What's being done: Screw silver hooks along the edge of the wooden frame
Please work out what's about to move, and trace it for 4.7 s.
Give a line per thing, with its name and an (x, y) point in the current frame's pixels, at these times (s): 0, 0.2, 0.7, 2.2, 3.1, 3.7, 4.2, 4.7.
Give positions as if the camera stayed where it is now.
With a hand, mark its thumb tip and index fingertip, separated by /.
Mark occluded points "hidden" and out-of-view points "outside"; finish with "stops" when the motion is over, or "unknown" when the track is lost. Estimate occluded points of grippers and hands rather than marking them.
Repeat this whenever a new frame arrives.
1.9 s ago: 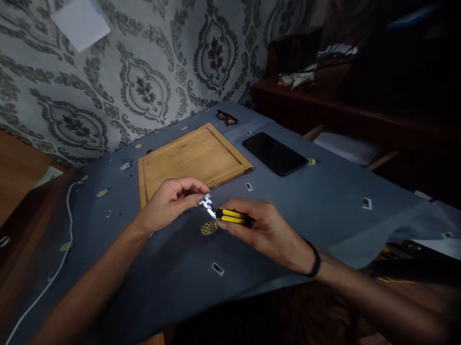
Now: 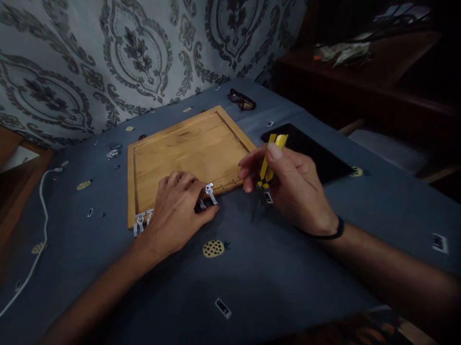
yellow and black screwdriver: (270, 162) (254, 168) (236, 184) (227, 199) (252, 166) (285, 170) (275, 169) (266, 169)
right hand: (259, 140)/(242, 167) (237, 159)/(236, 182) (212, 191)/(225, 198) (214, 204)/(222, 209) (236, 161)/(232, 180) (271, 176)/(254, 173) unknown

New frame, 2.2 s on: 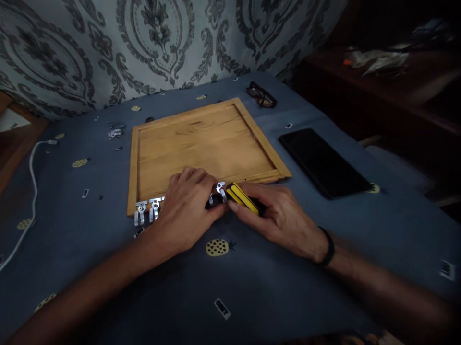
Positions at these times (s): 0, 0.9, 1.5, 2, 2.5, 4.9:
yellow and black screwdriver: (242, 198) (281, 167) (325, 177) (315, 175) (304, 173) hidden
left hand: (220, 199)/(217, 194) (223, 203)/(219, 192) (224, 203)/(221, 189) (226, 199)/(224, 186) (226, 203)/(222, 187) (93, 194)/(102, 194)
right hand: (228, 202)/(233, 208) (265, 159)/(251, 179) (306, 181)/(283, 175) unknown

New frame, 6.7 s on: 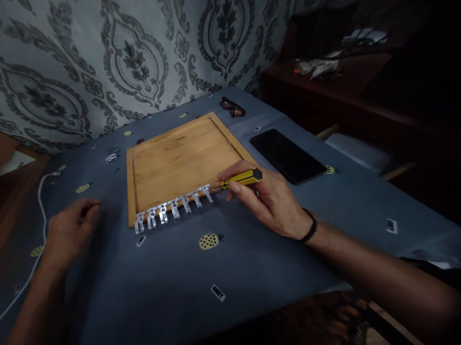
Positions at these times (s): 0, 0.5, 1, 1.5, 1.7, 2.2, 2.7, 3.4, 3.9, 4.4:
left hand: (99, 205)/(100, 206) (197, 181)/(196, 179) (205, 187)/(207, 180) (205, 189)/(207, 182) (205, 190)/(208, 183) (206, 189)/(206, 181) (207, 182)/(205, 178) (211, 205)/(203, 192) (215, 204)/(202, 191) (214, 202)/(202, 194)

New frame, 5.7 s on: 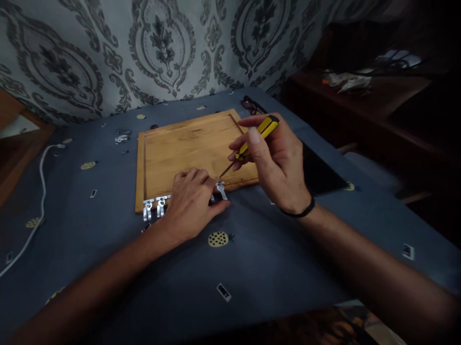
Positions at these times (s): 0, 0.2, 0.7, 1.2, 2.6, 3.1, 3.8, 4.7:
yellow and black screwdriver: (253, 140) (251, 143) (250, 144) (247, 145) (238, 145) (251, 138) (244, 145) (237, 147)
right hand: (246, 130)/(238, 126) (243, 135)/(235, 134) (241, 137)/(234, 137) (235, 141)/(230, 140) (220, 162)/(230, 150) (234, 145)/(244, 149) (228, 155)/(239, 153) (226, 159)/(231, 151)

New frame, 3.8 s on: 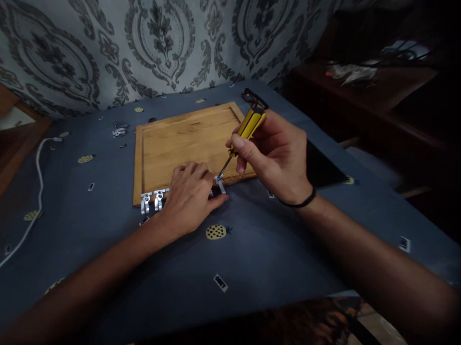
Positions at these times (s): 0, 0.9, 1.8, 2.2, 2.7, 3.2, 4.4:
right hand: (226, 143)/(238, 143) (224, 148)/(230, 141) (233, 133)/(248, 140) (231, 136)/(245, 140) (231, 138)/(227, 135) (227, 148)/(236, 143) (230, 135)/(241, 147)

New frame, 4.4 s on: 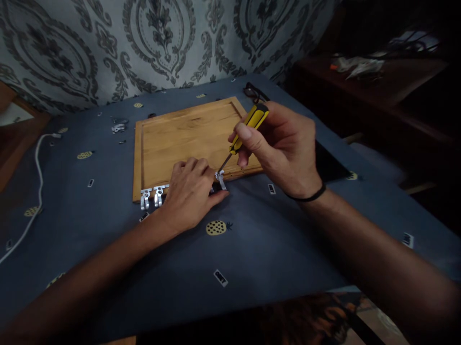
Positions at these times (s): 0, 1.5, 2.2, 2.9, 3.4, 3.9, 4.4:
right hand: (231, 126)/(243, 140) (231, 134)/(243, 148) (226, 142)/(229, 139) (232, 130)/(249, 137) (224, 144)/(236, 140) (220, 154)/(240, 144) (227, 147)/(252, 143)

